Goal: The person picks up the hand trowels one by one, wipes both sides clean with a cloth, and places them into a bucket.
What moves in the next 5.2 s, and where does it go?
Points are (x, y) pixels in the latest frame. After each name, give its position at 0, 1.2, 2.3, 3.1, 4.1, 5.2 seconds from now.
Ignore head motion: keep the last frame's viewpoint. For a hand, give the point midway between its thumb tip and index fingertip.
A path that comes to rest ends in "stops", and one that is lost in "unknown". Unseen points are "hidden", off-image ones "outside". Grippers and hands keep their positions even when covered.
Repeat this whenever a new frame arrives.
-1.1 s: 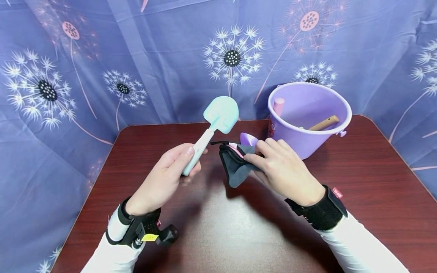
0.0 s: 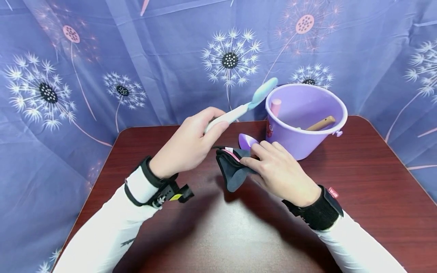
light blue trowel with white handle: (246, 108) (282, 116) (297, 127) stops
gray cloth with black trim: (235, 167) (234, 174) (237, 170) (249, 143) (250, 128) (248, 130)
purple trowel with pink handle: (249, 143) (249, 143) (249, 143) (249, 143) (249, 143) (251, 152)
left hand: (231, 122) (285, 107) (284, 111) (240, 140) (265, 170) (251, 166)
right hand: (246, 167) (248, 169) (250, 165) (262, 144) (270, 128) (268, 132)

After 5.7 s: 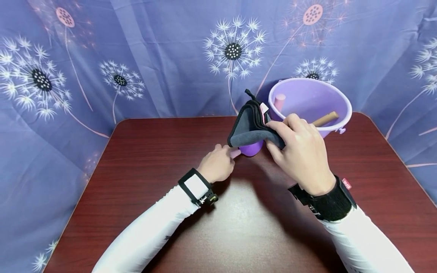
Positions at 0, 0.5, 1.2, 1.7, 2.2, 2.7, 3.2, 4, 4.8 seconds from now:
gray cloth with black trim: (253, 128) (250, 134) (234, 145) (233, 149) (238, 145) (246, 139) (249, 136) (234, 148) (242, 142)
purple trowel with pink handle: (240, 151) (219, 141) (186, 145) (183, 147) (190, 145) (191, 144) (193, 142) stops
left hand: (234, 157) (212, 150) (201, 155) (205, 159) (206, 160) (204, 158) stops
right hand: (271, 130) (269, 133) (249, 142) (245, 145) (251, 141) (261, 135) (263, 136) (246, 148) (253, 141)

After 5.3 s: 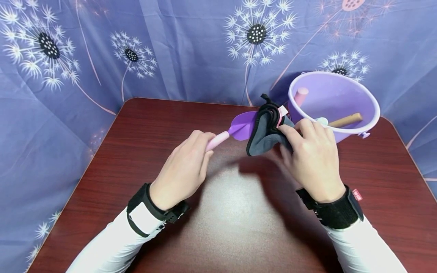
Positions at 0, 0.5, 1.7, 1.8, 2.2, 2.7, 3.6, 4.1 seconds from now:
gray cloth with black trim: (268, 132) (260, 137) (254, 143) (256, 142) (260, 138) (262, 138) (255, 144) (250, 148)
purple trowel with pink handle: (228, 134) (229, 134) (228, 132) (228, 132) (228, 133) (227, 133) (232, 140) (232, 143)
left hand: (215, 146) (218, 146) (216, 145) (216, 145) (216, 145) (213, 145) (219, 151) (221, 153)
right hand: (285, 131) (274, 140) (263, 145) (264, 145) (273, 141) (278, 141) (267, 147) (262, 151)

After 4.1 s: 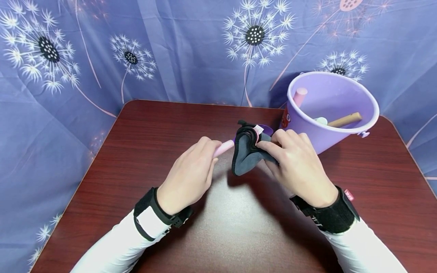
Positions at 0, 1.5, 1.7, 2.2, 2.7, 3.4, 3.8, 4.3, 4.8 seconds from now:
gray cloth with black trim: (249, 149) (257, 141) (258, 139) (259, 137) (256, 137) (250, 142) (247, 145) (244, 148) (243, 149)
purple trowel with pink handle: (231, 143) (229, 137) (228, 136) (227, 134) (227, 132) (227, 132) (226, 132) stops
left hand: (220, 154) (216, 149) (216, 148) (215, 146) stops
right hand: (261, 151) (274, 142) (275, 141) (276, 141) (273, 142) (266, 146) (262, 149) (260, 151) (259, 152)

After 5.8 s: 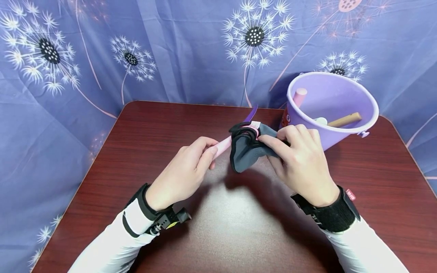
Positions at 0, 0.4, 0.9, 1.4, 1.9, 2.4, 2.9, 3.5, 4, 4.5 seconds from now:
gray cloth with black trim: (249, 146) (252, 144) (258, 141) (264, 136) (266, 134) (263, 137) (256, 144) (261, 141) (271, 134) (279, 129)
purple trowel with pink handle: (229, 141) (236, 141) (237, 144) (238, 143) (239, 142) (240, 143) (238, 142) (237, 140) stops
left hand: (221, 150) (227, 159) (226, 159) (225, 157) (226, 156) (227, 158) (226, 156) (222, 155) (217, 155) (215, 151)
right hand: (266, 142) (274, 138) (278, 135) (282, 132) (283, 133) (281, 137) (272, 142) (275, 138) (290, 130) (297, 127)

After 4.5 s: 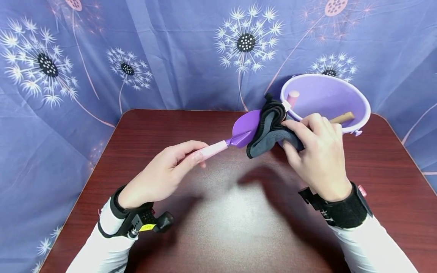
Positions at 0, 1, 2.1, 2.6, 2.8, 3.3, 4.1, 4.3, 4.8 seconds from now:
gray cloth with black trim: (271, 130) (258, 140) (249, 144) (256, 142) (260, 141) (267, 138) (258, 145) (253, 147) (247, 153)
purple trowel with pink handle: (227, 143) (229, 139) (223, 133) (222, 136) (221, 139) (223, 147) (228, 150) stops
left hand: (209, 155) (215, 152) (208, 151) (205, 152) (204, 154) (206, 158) (216, 163) stops
right hand: (288, 129) (274, 140) (263, 143) (270, 138) (274, 138) (282, 137) (272, 145) (267, 148) (261, 153)

